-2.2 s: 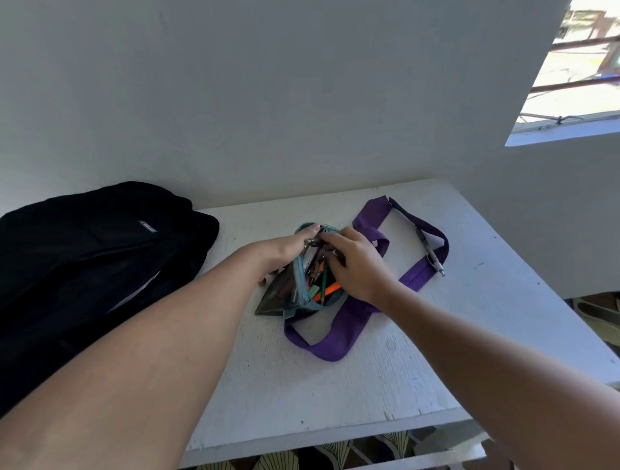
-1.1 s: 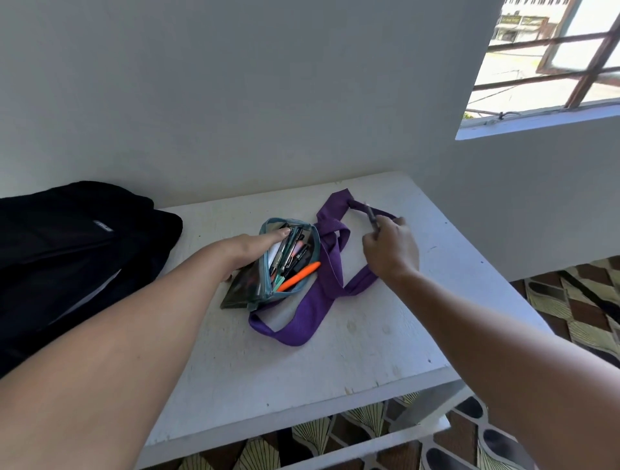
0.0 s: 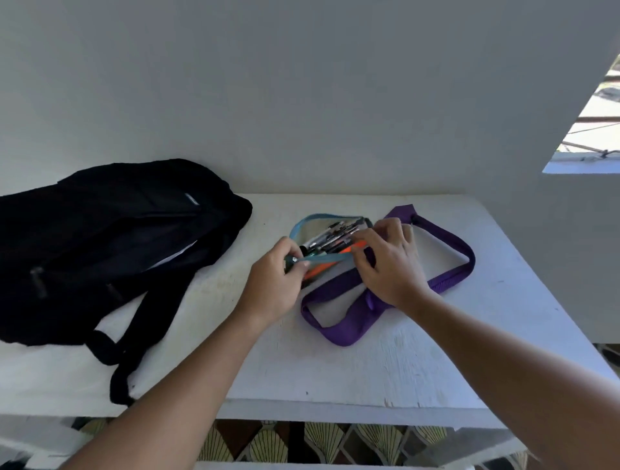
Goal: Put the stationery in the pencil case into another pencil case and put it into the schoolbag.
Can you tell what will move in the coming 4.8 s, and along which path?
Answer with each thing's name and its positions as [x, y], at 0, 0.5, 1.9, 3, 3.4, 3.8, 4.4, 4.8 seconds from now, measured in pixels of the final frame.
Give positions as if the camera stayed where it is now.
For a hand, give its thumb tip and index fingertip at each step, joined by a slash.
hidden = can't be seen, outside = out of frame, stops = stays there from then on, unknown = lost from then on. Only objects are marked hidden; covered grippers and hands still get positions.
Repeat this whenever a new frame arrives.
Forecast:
translucent pencil case with teal zipper: [327, 249] [303, 244] [290, 256] [322, 255] [311, 226] [255, 232] [174, 234] [111, 221]
black backpack: [111, 242] [111, 242] [111, 242] [111, 242] [111, 242] [111, 242] [133, 246] [151, 240]
left hand: [307, 259]/[300, 264] [271, 247]/[274, 249] [256, 263]/[263, 255] [313, 277]/[310, 246] [294, 251]/[292, 208] [220, 258]/[225, 195] [85, 191]/[90, 197] [77, 186]/[82, 193]
right hand: [356, 247]/[356, 234] [354, 218]/[340, 226] [259, 254]/[262, 264] [343, 242]/[344, 242] [323, 215]/[353, 231] [243, 223]/[254, 231] [167, 215]/[186, 234] [62, 207]/[119, 232]

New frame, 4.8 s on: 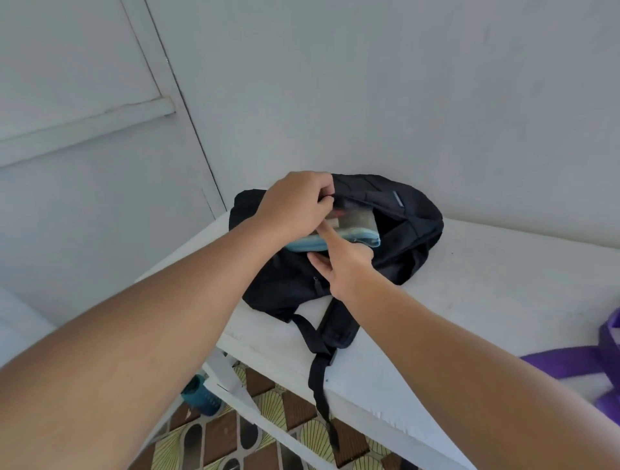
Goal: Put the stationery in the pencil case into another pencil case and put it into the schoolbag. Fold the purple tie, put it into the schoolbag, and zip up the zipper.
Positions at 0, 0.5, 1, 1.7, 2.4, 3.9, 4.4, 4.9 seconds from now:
translucent pencil case with teal zipper: [339, 228] [326, 222] [322, 206] hidden hidden hidden hidden hidden
black backpack: [334, 242] [337, 240] [340, 234] [316, 231] stops
purple necktie: [593, 363] [593, 363] [593, 363] [593, 363] outside [598, 342] outside [577, 340]
left hand: [327, 195]/[329, 201] [326, 193]/[326, 196] [322, 187]/[324, 191] [460, 218]/[457, 217] outside/[586, 341] [545, 283]/[555, 288] outside/[613, 318] [579, 329]/[566, 281]
right hand: [315, 211]/[337, 237] [310, 233]/[322, 230] [299, 243]/[296, 229] [433, 253]/[426, 249] outside [609, 337]/[584, 330] outside outside/[600, 285]

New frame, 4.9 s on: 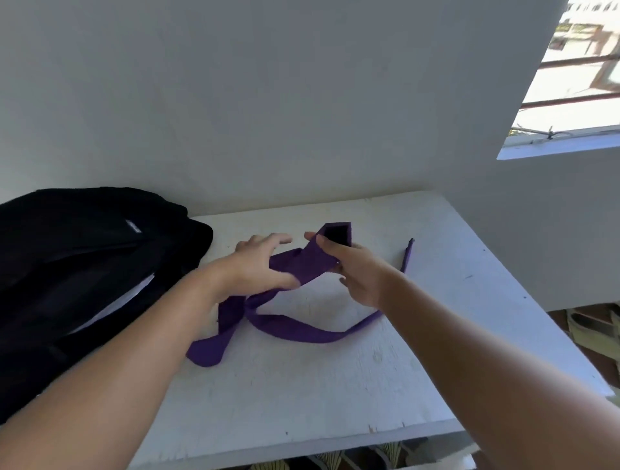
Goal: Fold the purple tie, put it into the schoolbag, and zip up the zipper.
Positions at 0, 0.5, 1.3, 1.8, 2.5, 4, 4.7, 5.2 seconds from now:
purple necktie: [281, 296] [260, 312] [316, 292] [315, 293] [278, 282] [286, 253] [247, 235] [223, 226]
left hand: [297, 281]/[290, 244] [292, 255]/[302, 250] [309, 217]/[321, 212] [309, 202]/[332, 214] [225, 168]/[234, 167] [276, 219]/[299, 230] [210, 194]/[201, 192] [159, 206]/[162, 196]
right hand: [316, 239]/[305, 239] [381, 236]/[385, 241] [342, 218]/[334, 220] [313, 213]/[300, 206] [268, 231]/[260, 240] [272, 239]/[283, 243] [279, 253]/[284, 266] [357, 244]/[351, 228]

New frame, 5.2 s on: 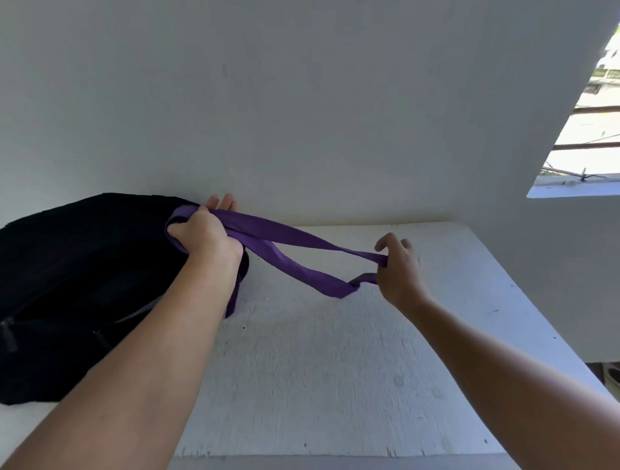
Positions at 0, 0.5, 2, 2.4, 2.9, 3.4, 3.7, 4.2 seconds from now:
purple necktie: [266, 237] [274, 247] [302, 313] [298, 313] [329, 322] [314, 310] [311, 309] [335, 306]
left hand: [207, 215]/[211, 206] [208, 228]/[218, 218] [318, 286]/[312, 264] [295, 257]/[285, 256] [376, 278]/[369, 250] [351, 250]/[351, 241] [309, 243]/[314, 241] [357, 250]/[367, 250]
right hand: [383, 267]/[379, 251] [376, 260]/[378, 275] [406, 274]/[396, 265] [398, 263]/[405, 267] [372, 274]/[360, 257] [398, 264]/[380, 258] [381, 267]/[382, 250] [389, 253]/[385, 231]

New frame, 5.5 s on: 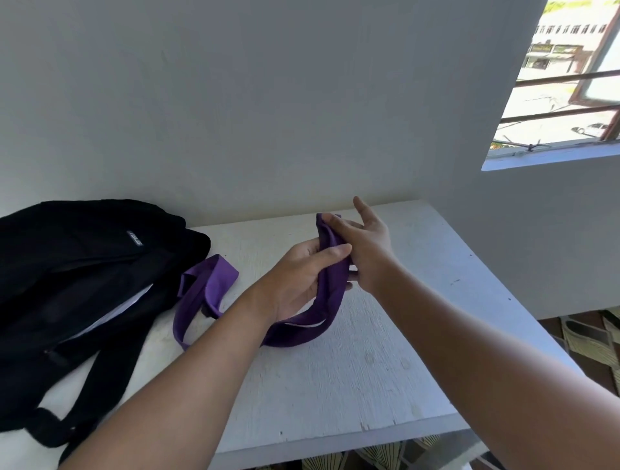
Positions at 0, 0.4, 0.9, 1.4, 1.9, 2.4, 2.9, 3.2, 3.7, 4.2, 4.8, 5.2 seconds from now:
purple necktie: [305, 325] [308, 289] [299, 285] [289, 277] [300, 290] [289, 282] [281, 263] [295, 243] [304, 272] [304, 270] [315, 267] [283, 307]
left hand: [343, 249]/[354, 244] [289, 211]/[305, 199] [277, 202]/[290, 214] [277, 215]/[294, 212] [267, 202]/[314, 225] [250, 188]/[263, 203] [203, 159]/[218, 171] [187, 193]/[210, 201] [232, 223]/[239, 221] [286, 284]/[265, 307] [316, 272]/[308, 268] [356, 287]/[346, 276]
right hand: [323, 214]/[353, 197] [305, 226]/[301, 239] [292, 252]/[279, 252] [293, 242]/[291, 240] [291, 237]/[287, 249] [291, 297]/[289, 269] [269, 295]/[266, 298] [302, 254]/[296, 262] [310, 292]/[304, 292] [326, 278]/[337, 273] [346, 273]/[352, 262] [342, 272]/[345, 259]

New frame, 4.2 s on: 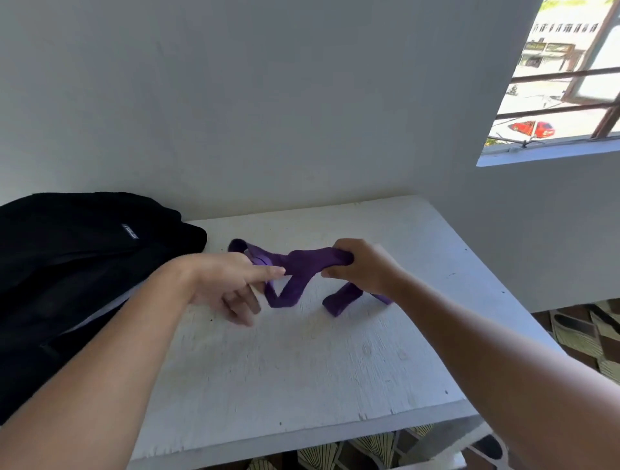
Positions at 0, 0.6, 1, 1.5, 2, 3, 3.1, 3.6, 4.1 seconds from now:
purple necktie: [302, 264] [313, 260] [281, 300] [302, 311] [311, 315] [299, 304] [300, 305] [312, 309] [310, 291]
left hand: [284, 277]/[264, 300] [314, 266]/[306, 262] [354, 280]/[344, 269] [351, 255]/[353, 260] [331, 235]/[351, 260] [310, 218]/[301, 219] [320, 222]/[309, 211] [333, 218]/[340, 219] [313, 189]/[321, 210]
right hand: [324, 271]/[335, 267] [344, 267]/[350, 256] [340, 265]/[343, 252] [357, 226]/[335, 244] [342, 248]/[344, 244] [341, 241]/[343, 234] [338, 238]/[340, 231] [337, 223]/[346, 219] [312, 223]/[308, 229]

